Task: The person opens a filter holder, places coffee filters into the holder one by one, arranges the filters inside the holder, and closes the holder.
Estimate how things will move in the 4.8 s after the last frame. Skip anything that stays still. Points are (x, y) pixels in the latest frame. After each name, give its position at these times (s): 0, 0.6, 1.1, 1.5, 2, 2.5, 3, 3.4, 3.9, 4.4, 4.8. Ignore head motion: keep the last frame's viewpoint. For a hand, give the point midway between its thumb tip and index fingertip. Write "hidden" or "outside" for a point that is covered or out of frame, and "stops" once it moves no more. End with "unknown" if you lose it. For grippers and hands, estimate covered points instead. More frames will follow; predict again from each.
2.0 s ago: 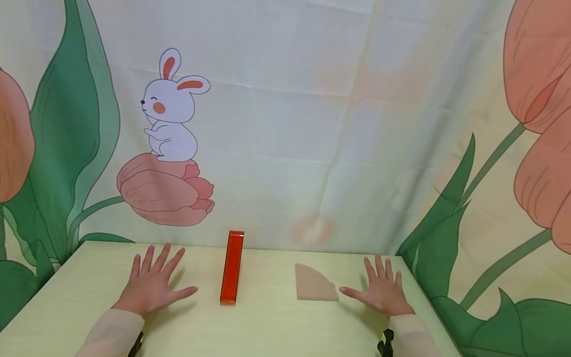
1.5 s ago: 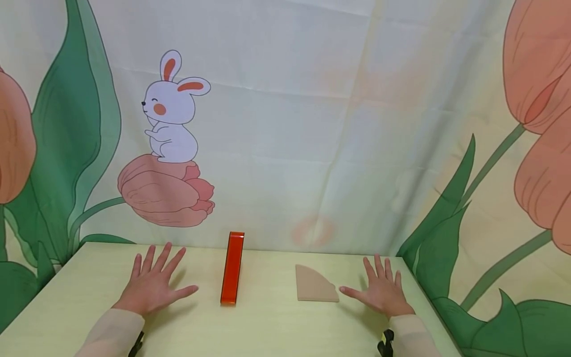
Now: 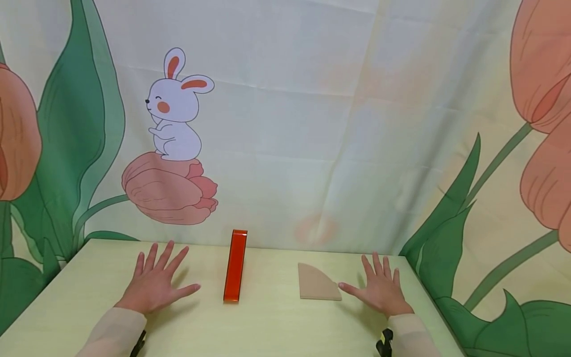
left hand: (198, 257) (200, 256) (209, 253) (220, 248) (229, 238) (236, 233) (240, 231) (245, 234) (245, 235) (245, 238) (245, 242)
right hand: (339, 259) (335, 258) (311, 256) (284, 257) (258, 258) (240, 260) (236, 258) (233, 259) (231, 262) (233, 265) (240, 269)

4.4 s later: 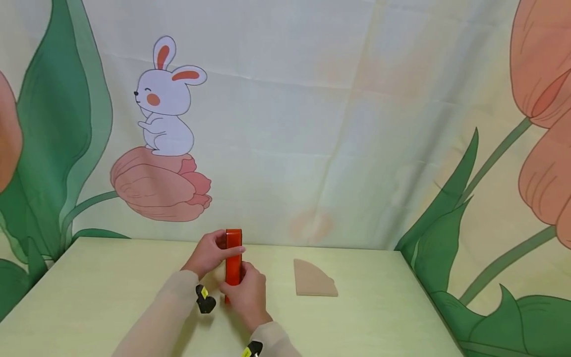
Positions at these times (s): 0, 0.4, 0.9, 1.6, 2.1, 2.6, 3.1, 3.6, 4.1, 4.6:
orange filter holder with hinged lid: (233, 267) (238, 272) (243, 282) (242, 298) (240, 308) (237, 311) stops
left hand: (240, 236) (241, 240) (241, 251) (237, 281) (235, 293) (233, 298) stops
right hand: (228, 262) (235, 267) (242, 274) (244, 291) (241, 299) (239, 302) (237, 301) (236, 300) (222, 275) (215, 279)

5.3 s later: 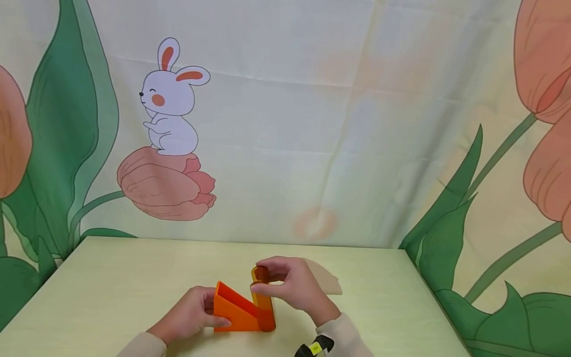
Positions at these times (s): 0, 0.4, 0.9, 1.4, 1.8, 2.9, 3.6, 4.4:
right hand: (251, 266) (264, 266) (280, 269) (290, 274) (295, 278) (306, 251) (312, 262) (312, 263)

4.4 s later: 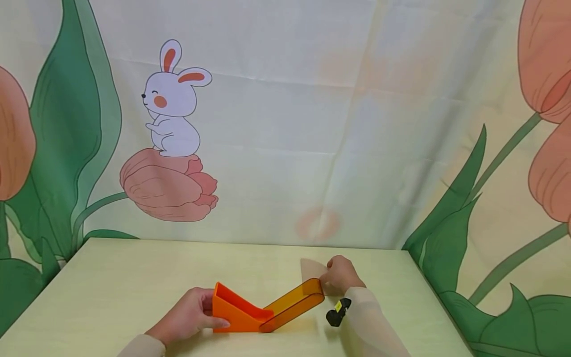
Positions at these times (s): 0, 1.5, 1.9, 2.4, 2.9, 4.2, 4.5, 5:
brown paper coffee filter: (313, 272) (313, 271) (314, 270) (314, 270) (317, 271) (310, 262) (302, 259) (280, 267)
right hand: (314, 264) (313, 262) (313, 262) (311, 262) (311, 261) (305, 251) (298, 250) (280, 256)

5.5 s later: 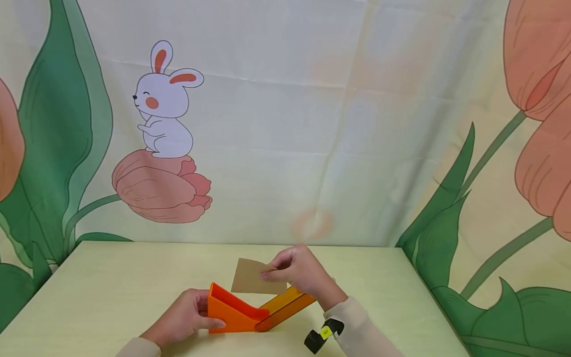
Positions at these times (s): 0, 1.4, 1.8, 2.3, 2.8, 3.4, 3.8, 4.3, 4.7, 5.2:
brown paper coffee filter: (255, 278) (235, 298) (231, 301) (231, 304) (231, 303) (232, 303) (233, 303) (240, 305) stops
right hand: (259, 265) (238, 288) (238, 296) (237, 302) (236, 292) (235, 290) (237, 290) (255, 268) (285, 245) (300, 252)

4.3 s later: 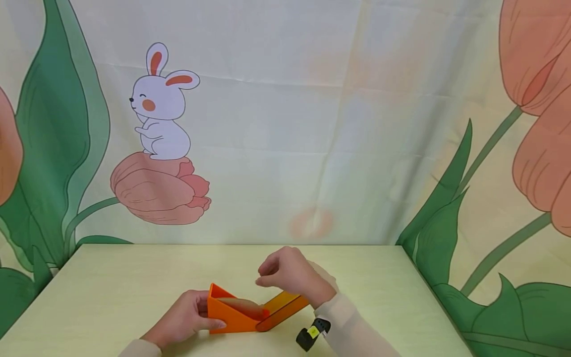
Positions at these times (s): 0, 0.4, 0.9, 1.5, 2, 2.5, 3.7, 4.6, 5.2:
right hand: (254, 268) (284, 244) (300, 251) (306, 260) (309, 265) (309, 265) (307, 260) (306, 260) (309, 254)

